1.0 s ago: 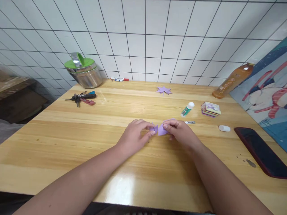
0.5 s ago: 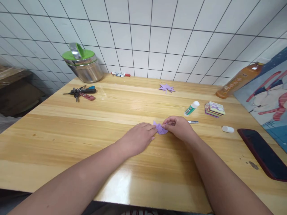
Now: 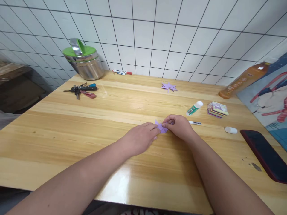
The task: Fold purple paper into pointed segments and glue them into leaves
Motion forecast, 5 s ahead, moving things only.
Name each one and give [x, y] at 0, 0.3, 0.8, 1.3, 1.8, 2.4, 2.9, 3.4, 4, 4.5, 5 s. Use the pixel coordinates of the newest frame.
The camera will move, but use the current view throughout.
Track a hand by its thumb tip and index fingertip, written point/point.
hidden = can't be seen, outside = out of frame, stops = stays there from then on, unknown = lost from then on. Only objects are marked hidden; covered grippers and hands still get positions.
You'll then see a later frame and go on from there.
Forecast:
left hand: [156, 138]/[161, 133] [157, 138]/[161, 133] [157, 139]/[162, 133] [158, 142]/[163, 134] [158, 144]/[163, 133] [158, 141]/[164, 133] [157, 142]/[162, 133] [153, 128]/[158, 126] [158, 138]/[162, 134] [159, 133]/[159, 132] [162, 136]/[160, 126]
right hand: [163, 125]/[164, 125] [163, 125]/[165, 125] [163, 125]/[164, 126] [162, 123]/[163, 124] [162, 124]/[163, 124] [168, 117]/[167, 119] [165, 128]/[165, 129] [167, 123]/[164, 123] [163, 125]/[159, 125] [161, 130]/[160, 124] [164, 129]/[165, 117]

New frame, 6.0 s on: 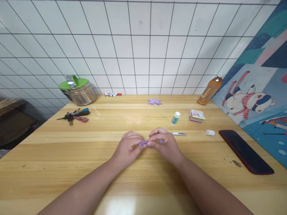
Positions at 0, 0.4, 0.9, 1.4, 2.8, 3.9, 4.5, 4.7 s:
purple folded paper leaf segment: [144, 144] [148, 140] [146, 140] [135, 129] [135, 127] stops
slim white pen: [175, 133] [175, 133] [175, 133] [168, 133] [163, 129] [162, 128] [173, 131] [173, 131]
left hand: [147, 144]/[147, 147] [146, 143]/[146, 145] [146, 143]/[145, 138] [133, 128]/[129, 120] [142, 145]/[141, 131] [143, 146]/[146, 137] unknown
right hand: [147, 142]/[147, 143] [150, 137]/[149, 138] [149, 142]/[148, 130] [166, 132]/[167, 135] [161, 138]/[161, 133] [163, 135]/[162, 132] [163, 135]/[162, 134] [163, 134]/[162, 134]

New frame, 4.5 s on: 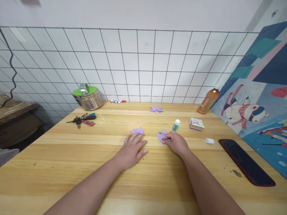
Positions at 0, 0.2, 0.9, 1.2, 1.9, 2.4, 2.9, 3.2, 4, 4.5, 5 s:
purple folded paper square: [162, 138] [162, 138] [145, 145] [144, 146] [146, 144] [147, 148] [147, 147] [148, 146] [149, 146] [149, 146] [148, 141]
right hand: [164, 141]/[163, 140] [164, 140]/[163, 141] [151, 152]/[147, 152] [150, 154]/[140, 152] [150, 152]/[145, 150] [151, 144]/[150, 144] [151, 145]/[148, 144] [151, 143]/[149, 145] [152, 142]/[149, 145] [152, 143]/[149, 146] [147, 147]/[147, 146]

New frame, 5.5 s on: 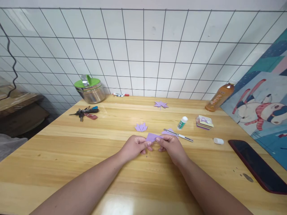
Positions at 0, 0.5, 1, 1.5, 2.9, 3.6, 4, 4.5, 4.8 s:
purple folded paper square: [152, 138] [151, 136] [152, 137] [156, 138] [153, 139] [153, 141] [151, 145] [151, 139] [152, 137]
left hand: [153, 142]/[152, 149] [150, 140]/[150, 146] [150, 142]/[152, 145] [153, 144]/[151, 149] [152, 146]/[151, 150] [150, 140]/[153, 149] [152, 146]/[151, 151] [150, 144]/[152, 143] [151, 144]/[153, 138]
right hand: [155, 139]/[154, 140] [158, 139]/[156, 135] [159, 137]/[163, 141] [153, 141]/[154, 142] [158, 142]/[155, 134] [158, 144]/[154, 145] [155, 150]/[151, 149] [155, 147]/[152, 145] [155, 143]/[156, 143]

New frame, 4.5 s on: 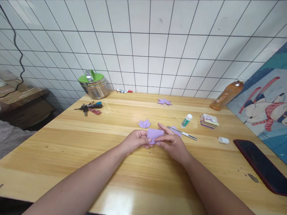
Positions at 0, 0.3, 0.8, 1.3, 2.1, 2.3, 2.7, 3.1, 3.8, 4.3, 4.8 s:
purple folded paper square: [154, 135] [156, 134] [157, 134] [158, 133] [159, 132] [159, 132] [160, 132] [159, 132] [156, 134] [157, 133] [159, 135]
left hand: [154, 141]/[156, 139] [155, 140]/[156, 135] [157, 141]/[159, 145] [156, 140]/[157, 148] [159, 142]/[158, 147] [158, 142]/[159, 146] [152, 131]/[156, 140] [158, 141]/[158, 144] [160, 142]/[158, 146] [159, 140]/[157, 144] [159, 141]/[158, 147]
right hand: [158, 143]/[155, 141] [158, 139]/[159, 139] [160, 136]/[161, 138] [160, 135]/[162, 138] [161, 135]/[163, 139] [161, 135]/[163, 139] [163, 134]/[164, 137] [162, 134]/[163, 138] [159, 136]/[160, 137] [157, 139]/[155, 138] [157, 137]/[156, 138]

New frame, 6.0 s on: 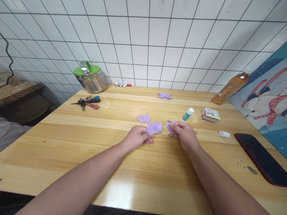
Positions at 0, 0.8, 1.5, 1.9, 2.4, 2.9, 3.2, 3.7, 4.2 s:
purple folded paper square: [154, 128] [159, 136] [161, 135] [159, 135] [158, 143] [158, 141] [158, 142] [159, 144] [160, 145]
left hand: [154, 135]/[154, 138] [155, 132]/[154, 134] [154, 130]/[153, 131] [155, 131]/[155, 136] [156, 135]/[155, 139] [157, 136]/[151, 143] [157, 136]/[151, 143] [158, 139]/[151, 145] [158, 143]/[152, 148]
right hand: [169, 123]/[172, 128] [158, 140]/[158, 142] [159, 139]/[159, 140] [157, 138]/[157, 141] [158, 134]/[156, 133] [158, 130]/[157, 132] [158, 131]/[156, 131] [158, 131]/[158, 134] [163, 126]/[159, 130]

